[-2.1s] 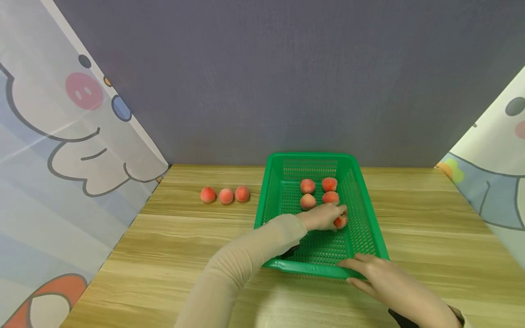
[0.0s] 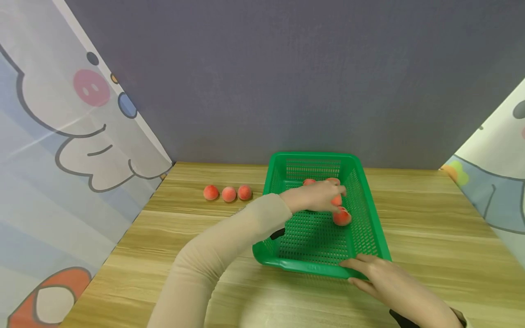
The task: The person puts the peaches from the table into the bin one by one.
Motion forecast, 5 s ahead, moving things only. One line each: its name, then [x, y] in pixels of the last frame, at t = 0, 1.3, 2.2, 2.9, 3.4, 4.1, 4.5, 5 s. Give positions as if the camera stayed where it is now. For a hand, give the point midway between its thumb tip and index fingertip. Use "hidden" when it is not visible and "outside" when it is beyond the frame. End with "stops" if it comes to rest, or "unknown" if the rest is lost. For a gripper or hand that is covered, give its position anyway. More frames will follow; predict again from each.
left hand: [346, 207] [276, 181] [229, 175] [213, 182] [210, 188] stops

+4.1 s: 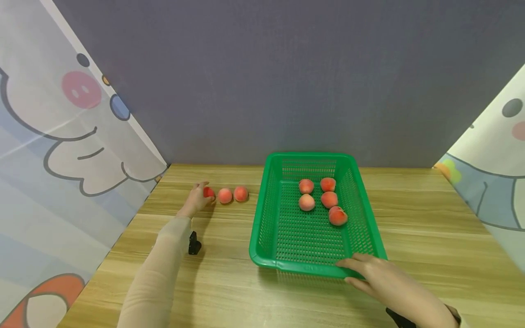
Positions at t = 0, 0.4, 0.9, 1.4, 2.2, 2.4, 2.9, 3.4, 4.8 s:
red-orange peach: [208, 194] [208, 194] [208, 194] [207, 193] [211, 184] [214, 182] [223, 177] [238, 177] [294, 181]
left hand: [206, 191] [206, 193] [206, 193] [204, 192] [210, 184] [213, 182] [224, 178] [240, 179] [300, 185]

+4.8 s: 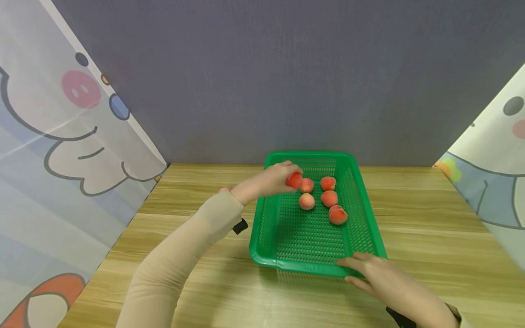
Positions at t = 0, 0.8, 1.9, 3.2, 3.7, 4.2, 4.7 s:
red-orange peach: [294, 180] [313, 195] [314, 214] [312, 220] [312, 220] stops
left hand: [300, 184] [319, 199] [322, 220] [318, 227] [319, 228] [318, 227] [323, 222]

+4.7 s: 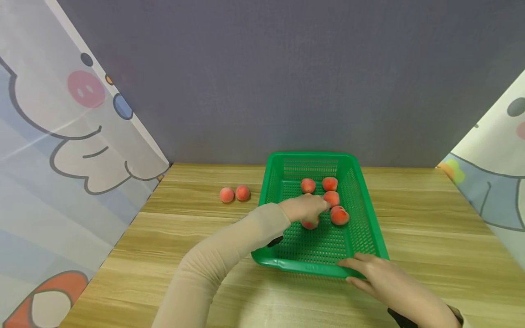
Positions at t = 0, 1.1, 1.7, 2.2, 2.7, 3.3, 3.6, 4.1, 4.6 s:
left hand: [324, 223] [313, 200] [285, 188] [265, 179] [246, 181] [233, 186] [230, 189] [229, 193] [229, 194]

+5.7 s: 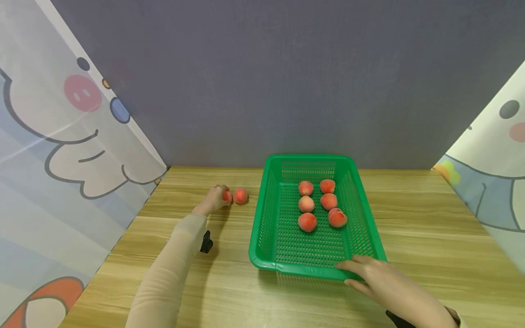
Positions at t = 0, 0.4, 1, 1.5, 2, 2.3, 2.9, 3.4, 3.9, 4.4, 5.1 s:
pinkish peach: [226, 197] [226, 191] [233, 183] [241, 182] [252, 180] [261, 179] [283, 181] [302, 186] [318, 196] [332, 207] [339, 224]
left hand: [226, 199] [227, 192] [234, 185] [242, 183] [254, 180] [265, 182] [287, 183] [307, 190] [325, 197] [339, 213] [347, 232]

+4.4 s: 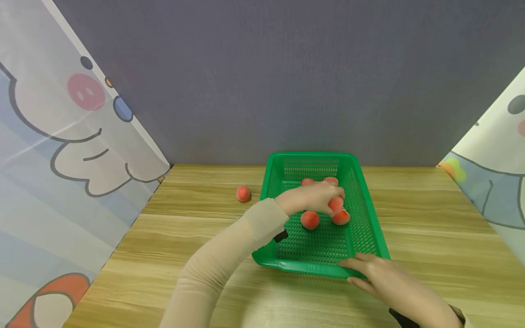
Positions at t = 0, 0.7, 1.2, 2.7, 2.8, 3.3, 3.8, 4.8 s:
pinkish peach: [335, 205] [342, 222] [344, 232] [343, 240] stops
left hand: [341, 211] [350, 230] [352, 241] [351, 250] [351, 250] [352, 252] [353, 246] [333, 212]

